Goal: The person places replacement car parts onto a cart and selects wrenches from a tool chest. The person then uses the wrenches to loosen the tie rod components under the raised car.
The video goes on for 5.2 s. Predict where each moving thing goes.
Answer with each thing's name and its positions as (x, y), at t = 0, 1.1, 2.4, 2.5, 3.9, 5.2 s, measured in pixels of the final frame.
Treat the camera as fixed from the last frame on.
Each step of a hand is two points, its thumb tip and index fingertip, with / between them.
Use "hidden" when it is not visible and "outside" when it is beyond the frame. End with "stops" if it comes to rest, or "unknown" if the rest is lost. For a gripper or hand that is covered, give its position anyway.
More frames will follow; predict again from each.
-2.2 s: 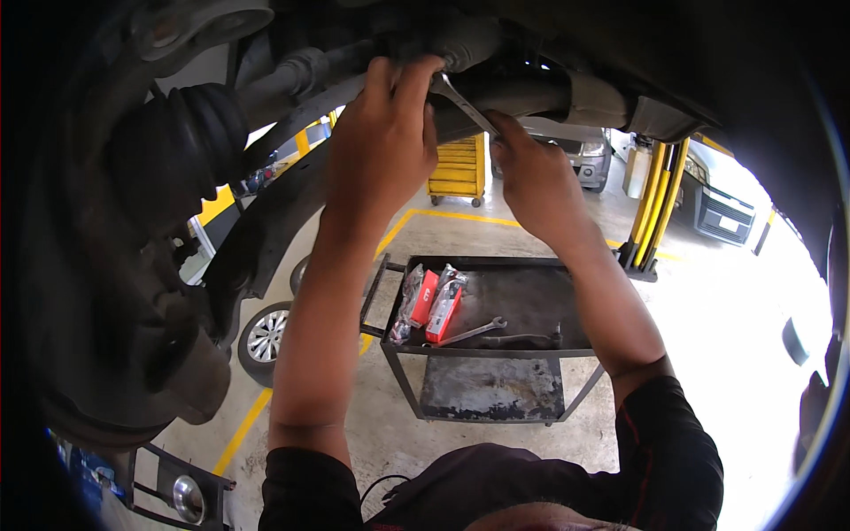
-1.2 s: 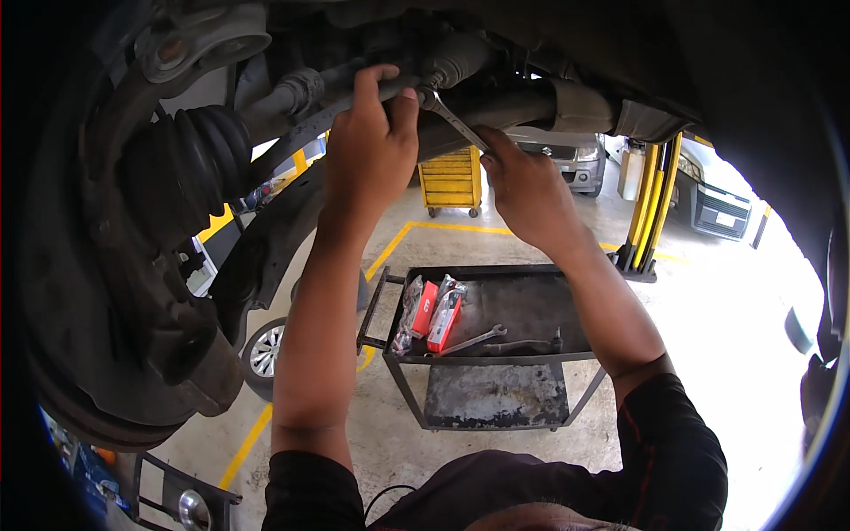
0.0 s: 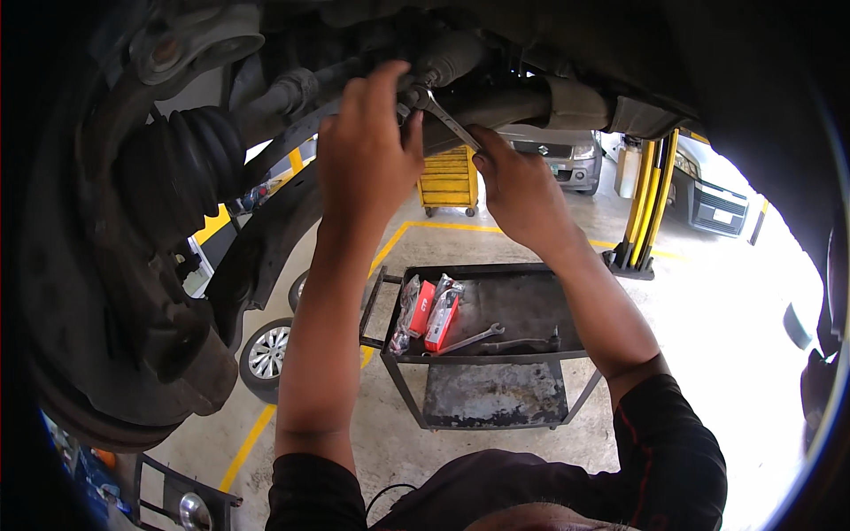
left hand: (430, 93)/(399, 50) (423, 116)/(388, 78) (405, 90)/(382, 59) (404, 91)/(380, 61) (404, 95)/(381, 81) (409, 102)/(392, 82)

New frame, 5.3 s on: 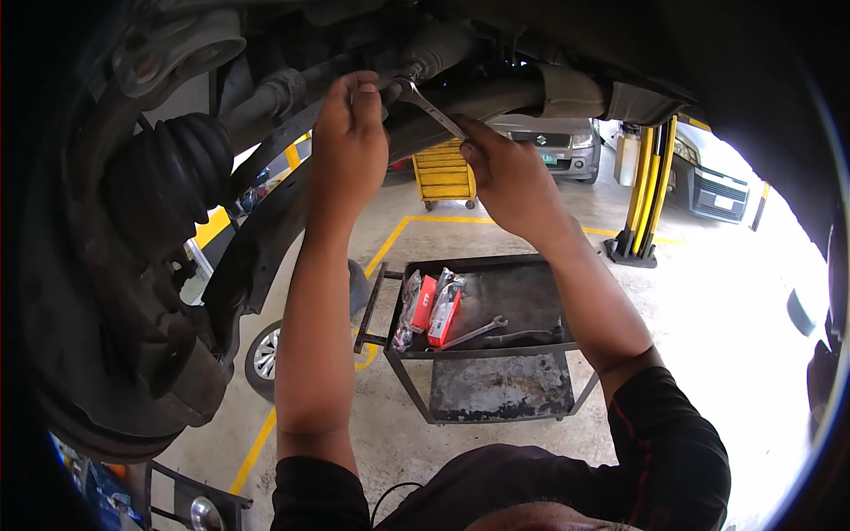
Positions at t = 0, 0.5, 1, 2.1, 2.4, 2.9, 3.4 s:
left hand: (385, 88)/(374, 81) (394, 92)/(378, 75) (411, 102)/(390, 71) (387, 90)/(370, 86) (398, 93)/(373, 79) (388, 83)/(363, 80) (391, 112)/(361, 80)

